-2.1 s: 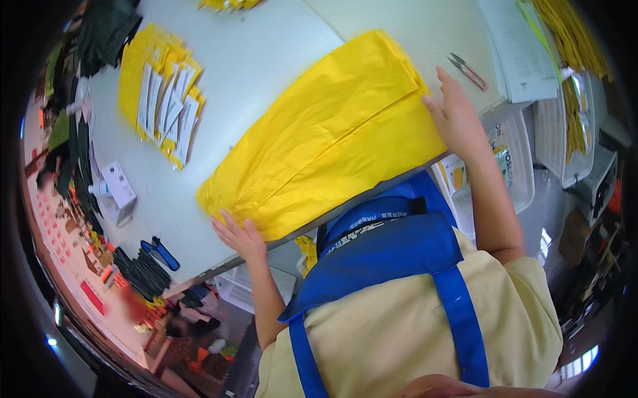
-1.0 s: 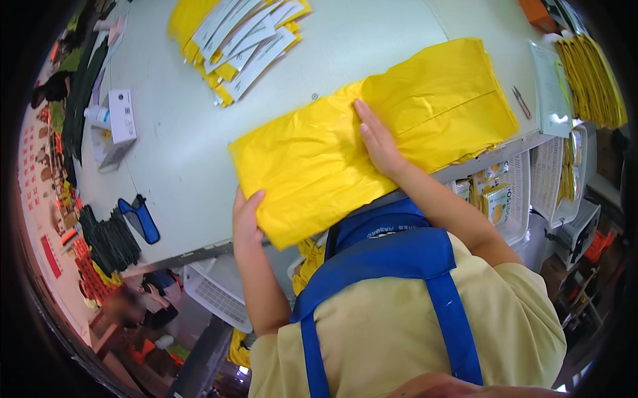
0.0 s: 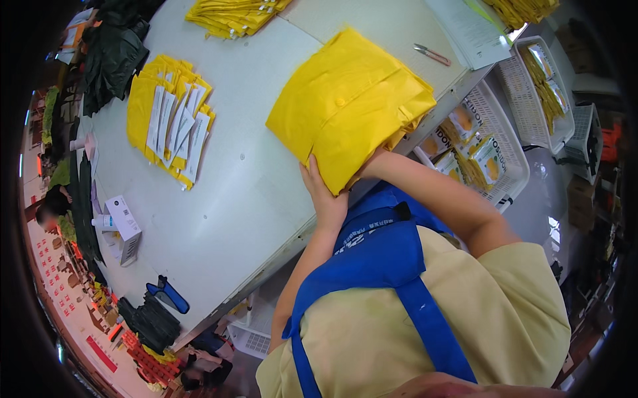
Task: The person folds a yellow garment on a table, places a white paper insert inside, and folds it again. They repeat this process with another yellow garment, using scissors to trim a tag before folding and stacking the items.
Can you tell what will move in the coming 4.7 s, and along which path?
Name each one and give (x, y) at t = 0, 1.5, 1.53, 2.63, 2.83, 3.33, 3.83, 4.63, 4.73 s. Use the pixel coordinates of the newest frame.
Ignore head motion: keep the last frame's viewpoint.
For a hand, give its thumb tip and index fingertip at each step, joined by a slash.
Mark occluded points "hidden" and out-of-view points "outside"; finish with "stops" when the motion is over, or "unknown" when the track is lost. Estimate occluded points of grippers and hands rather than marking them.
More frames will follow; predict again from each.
yellow garment: (349, 107) (308, 132) (308, 131) (303, 121) (302, 121) (308, 118) (306, 136) (301, 156) (308, 159)
small thread snips: (433, 55) (433, 55) (433, 55) (344, 67) (336, 76) (342, 52) (376, 36) stops
left hand: (342, 180)/(310, 155) (321, 174)/(306, 170) (320, 175)/(306, 172) (327, 90)/(321, 89) (326, 89)/(321, 89) (309, 108)/(305, 110) (316, 177)/(314, 173) (341, 156)/(344, 150) (342, 157)/(350, 148)
right hand: (328, 169)/(315, 147) (331, 79)/(325, 70) (332, 75)/(326, 67) (351, 67)/(340, 57) (347, 73)/(337, 65) (345, 60)/(338, 50) (319, 96)/(322, 80) (351, 160)/(304, 121) (362, 169)/(314, 130)

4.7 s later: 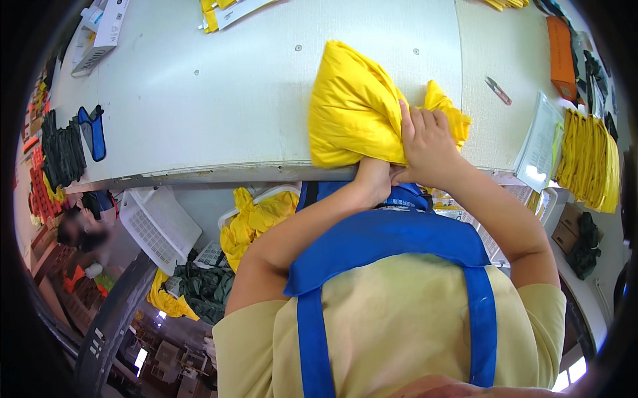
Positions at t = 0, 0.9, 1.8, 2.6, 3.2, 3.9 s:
yellow garment: (371, 111) (367, 92) (392, 104) (399, 110) (388, 72) (368, 76)
yellow pouch with white label: hidden (273, 3) outside (278, 0) (276, 97) (272, 94)
left hand: (392, 136)/(400, 134) (232, 17)/(211, 25) (215, 15)/(216, 17) (228, 10)/(225, 12) (270, 157)/(267, 153) (327, 153)/(317, 128)
right hand: (401, 162)/(406, 98) (403, 130)/(410, 88) (418, 149)/(429, 109) (417, 159)/(432, 119) (419, 115)/(427, 78) (398, 104)/(408, 72)

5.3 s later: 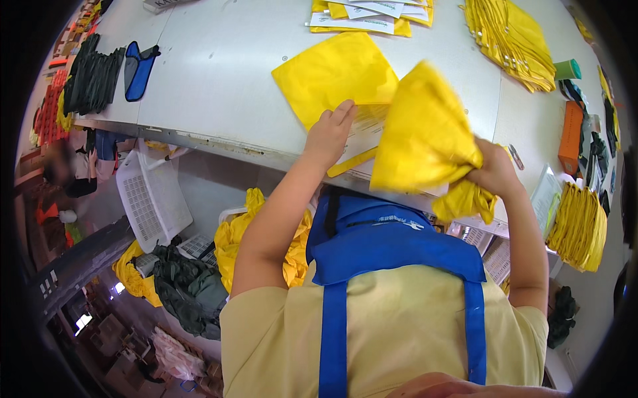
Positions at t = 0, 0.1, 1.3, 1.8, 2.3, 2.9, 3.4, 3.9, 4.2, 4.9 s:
yellow garment: (427, 141) (405, 175) (436, 142) (435, 173) (422, 190) (427, 157) (437, 147) (426, 158) (424, 168) (416, 172)
yellow pouch with white label: (339, 92) (350, 86) (411, 70) (406, 84) (379, 96) (443, 79) (444, 90) (420, 93) (418, 96) (415, 105)
left hand: (343, 128)/(354, 110) (350, 125)/(365, 107) (382, 126)/(377, 125) (413, 168)/(408, 156) (453, 136)/(455, 131) (402, 132)/(391, 100) (405, 169)/(412, 153) (410, 143)/(423, 145) (412, 166)/(418, 150) (390, 168)/(391, 141)
right hand: (463, 174)/(459, 136) (449, 189)/(438, 151) (452, 163)/(463, 142) (443, 163)/(458, 137) (430, 163)/(431, 142) (446, 138)/(451, 125) (453, 122)/(449, 116) (432, 120)/(437, 99) (420, 120)/(424, 99) (415, 129)/(422, 103)

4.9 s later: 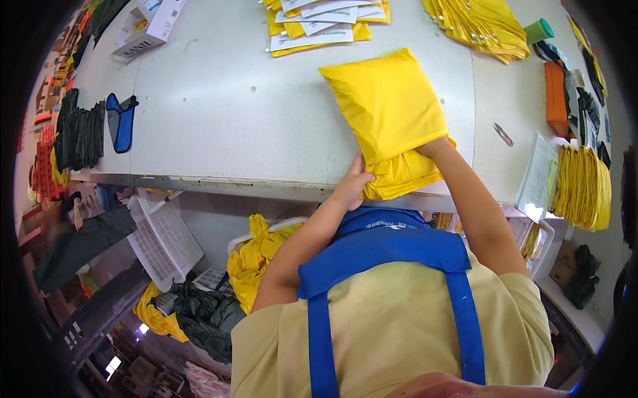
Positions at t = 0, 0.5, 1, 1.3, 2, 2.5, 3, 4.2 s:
yellow garment: (402, 173) (394, 172) (395, 177) (353, 136) (372, 154) (395, 147) (401, 153) (395, 157)
yellow pouch with white label: (387, 106) (376, 101) (378, 105) (414, 103) (419, 178) (429, 170) (433, 172) (437, 175)
left hand: (375, 175)/(372, 147) (378, 171)/(371, 149) (371, 163)/(363, 148) (335, 133)/(332, 120) (359, 131)/(360, 122) (379, 148)/(374, 127) (385, 146)/(383, 136) (377, 151)/(386, 150)
right hand: (392, 131)/(394, 103) (357, 125)/(358, 99) (396, 161)/(389, 137) (367, 150)/(377, 139) (394, 132)/(397, 105) (414, 125)/(404, 106) (426, 135)/(409, 115) (429, 134)/(412, 119)

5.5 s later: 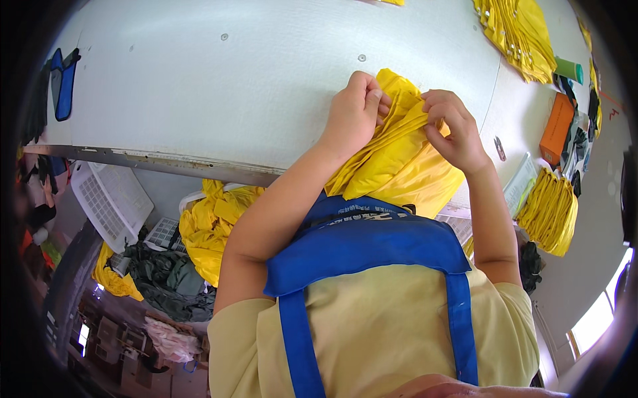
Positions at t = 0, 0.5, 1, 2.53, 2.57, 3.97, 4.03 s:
yellow garment: (389, 144) (393, 139) (400, 129) (411, 133) stops
small thread snips: (499, 149) (499, 149) (499, 149) (498, 149) (498, 150) (422, 103) (422, 103)
yellow pouch with white label: (431, 184) (429, 181) (428, 177) (442, 170) stops
left hand: (378, 91)/(380, 94) (387, 94)/(385, 95) (405, 101)/(401, 100) (410, 111)/(407, 111) (409, 111)/(406, 112) (410, 113)/(410, 116) (411, 113)/(411, 116)
right hand: (427, 124)/(428, 119) (415, 112)/(414, 105) (420, 112)/(432, 92) (496, 154)/(504, 142) (496, 155)/(500, 145) (439, 92)/(438, 91) (439, 99)/(439, 94)

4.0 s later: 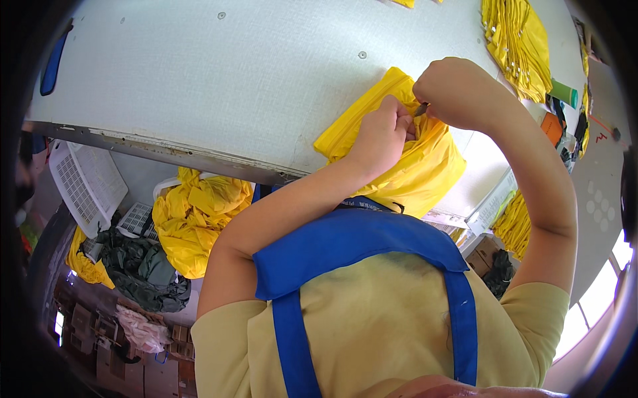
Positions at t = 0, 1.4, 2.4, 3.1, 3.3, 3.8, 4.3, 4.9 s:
yellow garment: (399, 134) (399, 136) (403, 163) (399, 172) (395, 172) (391, 155) (377, 146) (377, 137)
small thread snips: (422, 108) (457, 71) (466, 80) stops
yellow pouch with white label: (429, 177) (431, 178) (436, 196) (436, 205) (432, 207) (432, 197) (421, 191) (421, 179)
left hand: (406, 117)/(405, 120) (388, 96)/(387, 101) (390, 136)/(396, 131) (396, 156)/(401, 147) (407, 163)/(407, 152) (386, 130)/(381, 127) (383, 88)/(387, 82) (380, 90)/(386, 85)
right hand: (438, 106)/(438, 101) (458, 77)/(462, 71) (438, 166)/(432, 129) (436, 183)/(443, 151) (436, 183)/(445, 153) (443, 137)/(438, 111) (407, 124)/(410, 103) (398, 109)/(423, 75)

